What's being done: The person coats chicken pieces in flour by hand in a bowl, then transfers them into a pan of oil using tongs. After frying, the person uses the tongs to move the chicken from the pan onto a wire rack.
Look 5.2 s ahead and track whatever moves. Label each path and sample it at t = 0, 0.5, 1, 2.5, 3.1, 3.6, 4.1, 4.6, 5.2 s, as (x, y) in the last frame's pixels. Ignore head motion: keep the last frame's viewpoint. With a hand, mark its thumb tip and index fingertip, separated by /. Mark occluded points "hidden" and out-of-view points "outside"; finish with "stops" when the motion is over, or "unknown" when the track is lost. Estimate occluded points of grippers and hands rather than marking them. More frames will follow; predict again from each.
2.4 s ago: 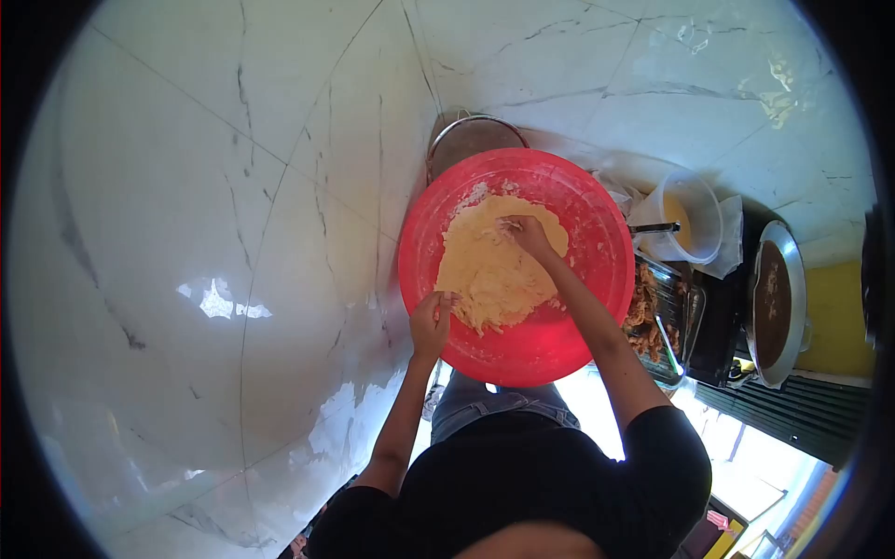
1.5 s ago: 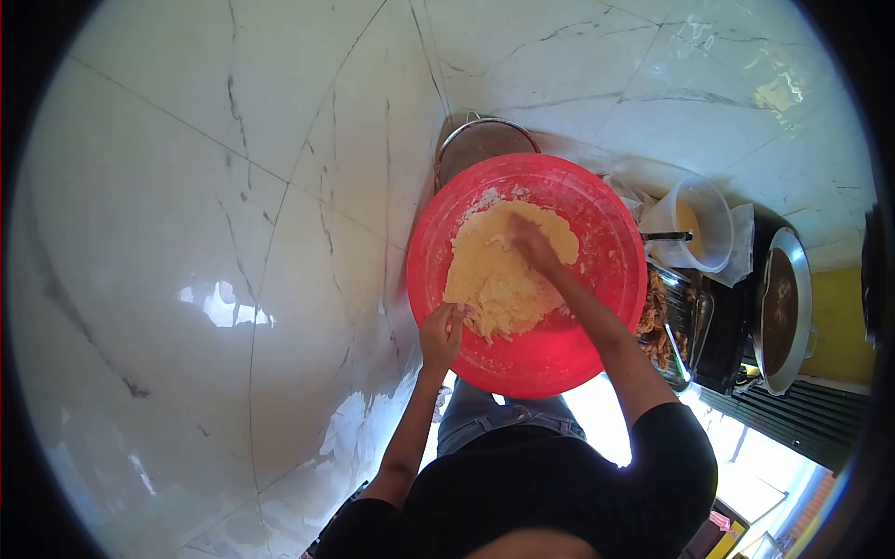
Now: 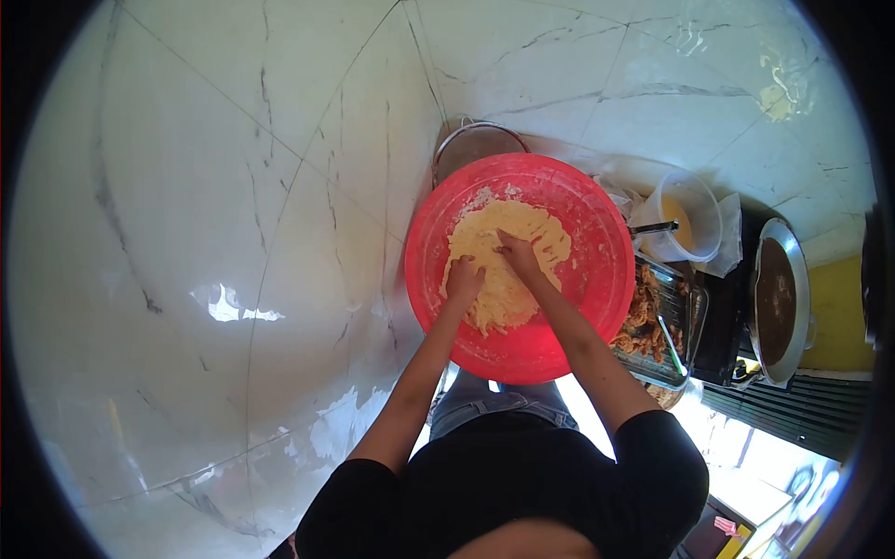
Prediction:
left hand: (482, 270)/(469, 259) (494, 239)/(488, 234) (483, 260)/(462, 245) (467, 256)/(462, 249) (463, 278)/(461, 269) (454, 299)/(450, 289) (450, 296)/(442, 281) stops
right hand: (499, 249)/(499, 230) (526, 251)/(527, 240) (492, 241)/(499, 226) (501, 247)/(504, 231) (501, 270)/(497, 261) (501, 276)/(501, 269) (502, 248)/(502, 243) (483, 250)/(486, 241) (486, 253)/(485, 239)

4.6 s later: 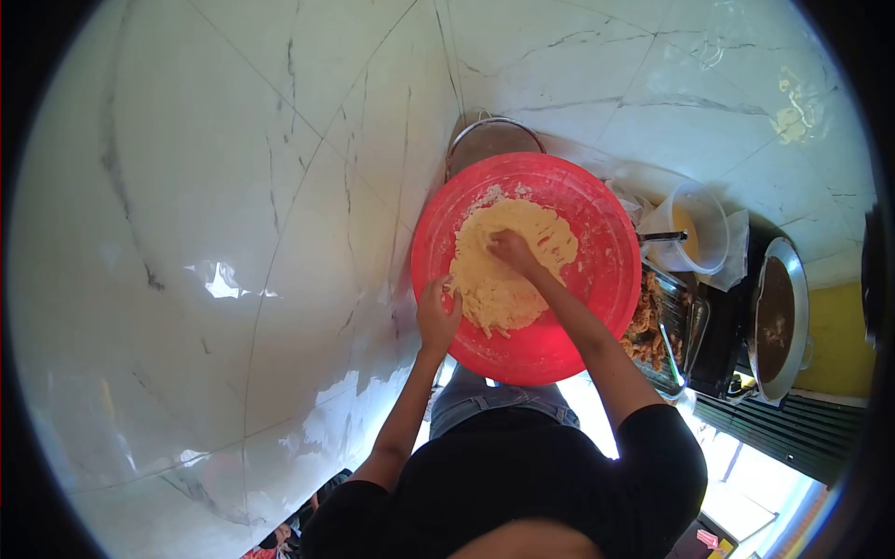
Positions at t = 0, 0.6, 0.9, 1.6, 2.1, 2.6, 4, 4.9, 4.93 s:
right hand: (491, 247)/(493, 238) (493, 250)/(493, 236) (521, 223)/(525, 213) (489, 252)/(487, 246) (480, 264)/(481, 250) (483, 259)/(486, 244) (498, 262)/(492, 254) (528, 249)/(528, 240) (530, 248)/(530, 239)

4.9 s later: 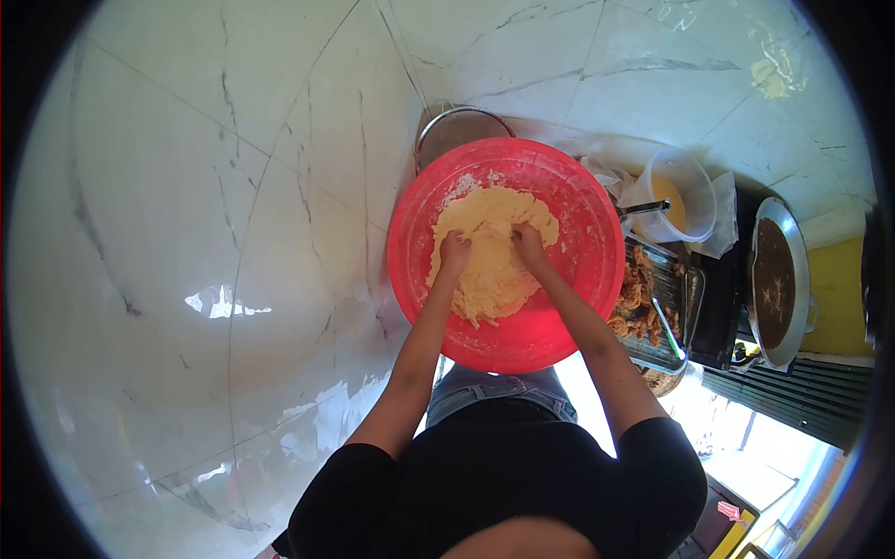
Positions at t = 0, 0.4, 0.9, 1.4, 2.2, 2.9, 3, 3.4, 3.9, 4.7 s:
left hand: (470, 243)/(460, 234) (489, 235)/(478, 226) (468, 231)/(458, 222) (468, 246)/(457, 237) (480, 237)/(467, 224) (508, 227)/(502, 218) (497, 227)/(487, 217) (512, 251)/(498, 237) (474, 247)/(466, 235) (467, 250)/(463, 240)
right hand: (509, 234)/(509, 225) (516, 235)/(514, 228) (528, 226)/(530, 224) (490, 235)/(506, 219) (521, 235)/(528, 223) (518, 236)/(524, 235) (521, 234)/(527, 232) (513, 241)/(523, 231) (511, 242)/(506, 223) (514, 217)/(520, 209)

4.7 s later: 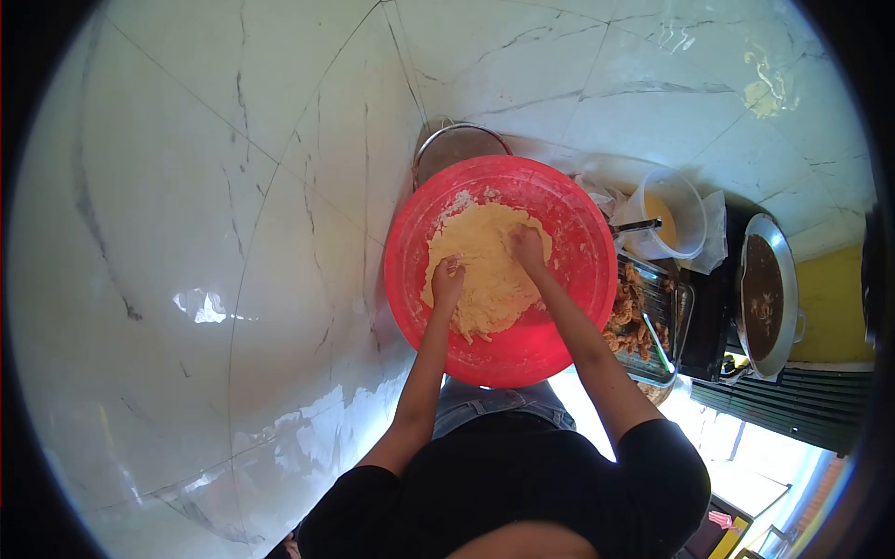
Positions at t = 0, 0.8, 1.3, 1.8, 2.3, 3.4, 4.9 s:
left hand: (462, 265)/(458, 255) (466, 265)/(463, 256) (467, 263)/(465, 254) (467, 265)/(466, 256) (470, 264)/(469, 255) (470, 265)/(469, 255) (492, 263)/(474, 254)
right hand: (509, 234)/(515, 226) (510, 239)/(506, 233) (497, 238)/(494, 236) (490, 251)/(483, 247) (497, 247)/(497, 244) (502, 231)/(504, 222) (511, 252)/(518, 242)

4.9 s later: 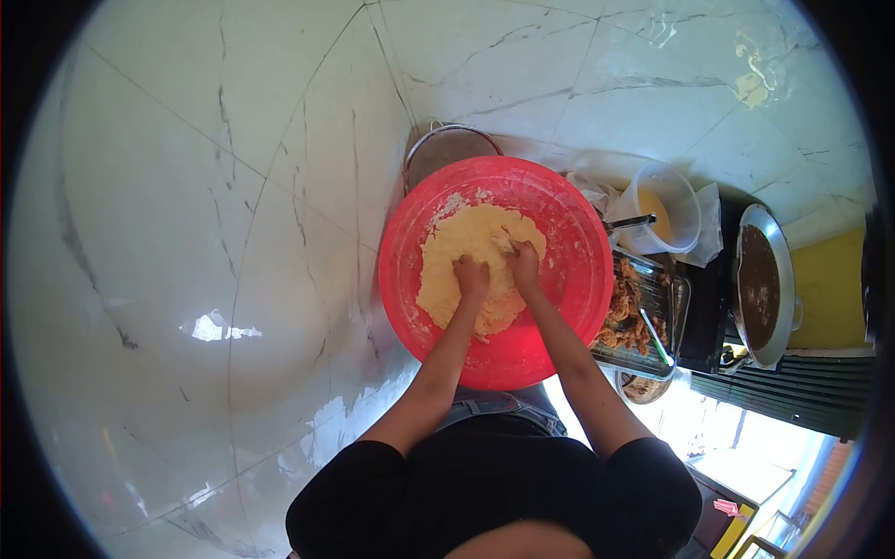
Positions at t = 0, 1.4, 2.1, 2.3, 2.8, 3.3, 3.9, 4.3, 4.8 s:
left hand: (486, 264)/(468, 256) (499, 236)/(474, 226) (510, 237)/(507, 230) (512, 243)/(505, 228) (511, 253)/(501, 233) (454, 249)/(444, 242) (433, 266)/(428, 257) (437, 266)/(433, 257) (441, 267)/(439, 258)
right hand: (505, 253)/(512, 242) (544, 247)/(547, 236) (515, 255)/(516, 255) (515, 255)/(515, 252) (509, 250)/(507, 245) (523, 236)/(526, 230) (493, 262)/(493, 244) (468, 255)/(463, 231) (462, 245)/(456, 225)

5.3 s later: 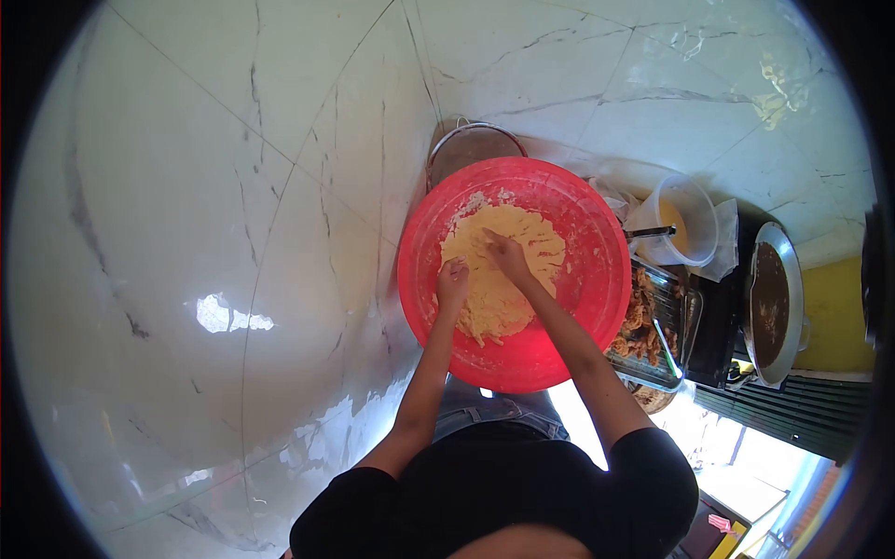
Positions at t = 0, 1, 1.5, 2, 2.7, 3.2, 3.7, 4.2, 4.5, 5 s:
flour-coated chicken pieces: hidden hidden hidden hidden (515, 250) (490, 247) (468, 253) (483, 259) (489, 260) (492, 253)
left hand: (464, 266)/(462, 257) (465, 265)/(462, 257) (472, 275)/(453, 267) (516, 262)/(504, 244) (516, 253)/(504, 232) (487, 242)/(490, 241) (453, 243)/(467, 238) (475, 251)/(486, 249) (479, 250)/(494, 249) (494, 248)/(499, 248)
right hand: (488, 252)/(486, 229) (532, 244)/(535, 231) (491, 276)/(493, 275) (512, 258)/(504, 260) (518, 255)/(515, 252) (521, 240)/(526, 230) (494, 262)/(493, 251) (489, 249)/(486, 234) (494, 234)/(493, 217) (509, 235)/(507, 231)

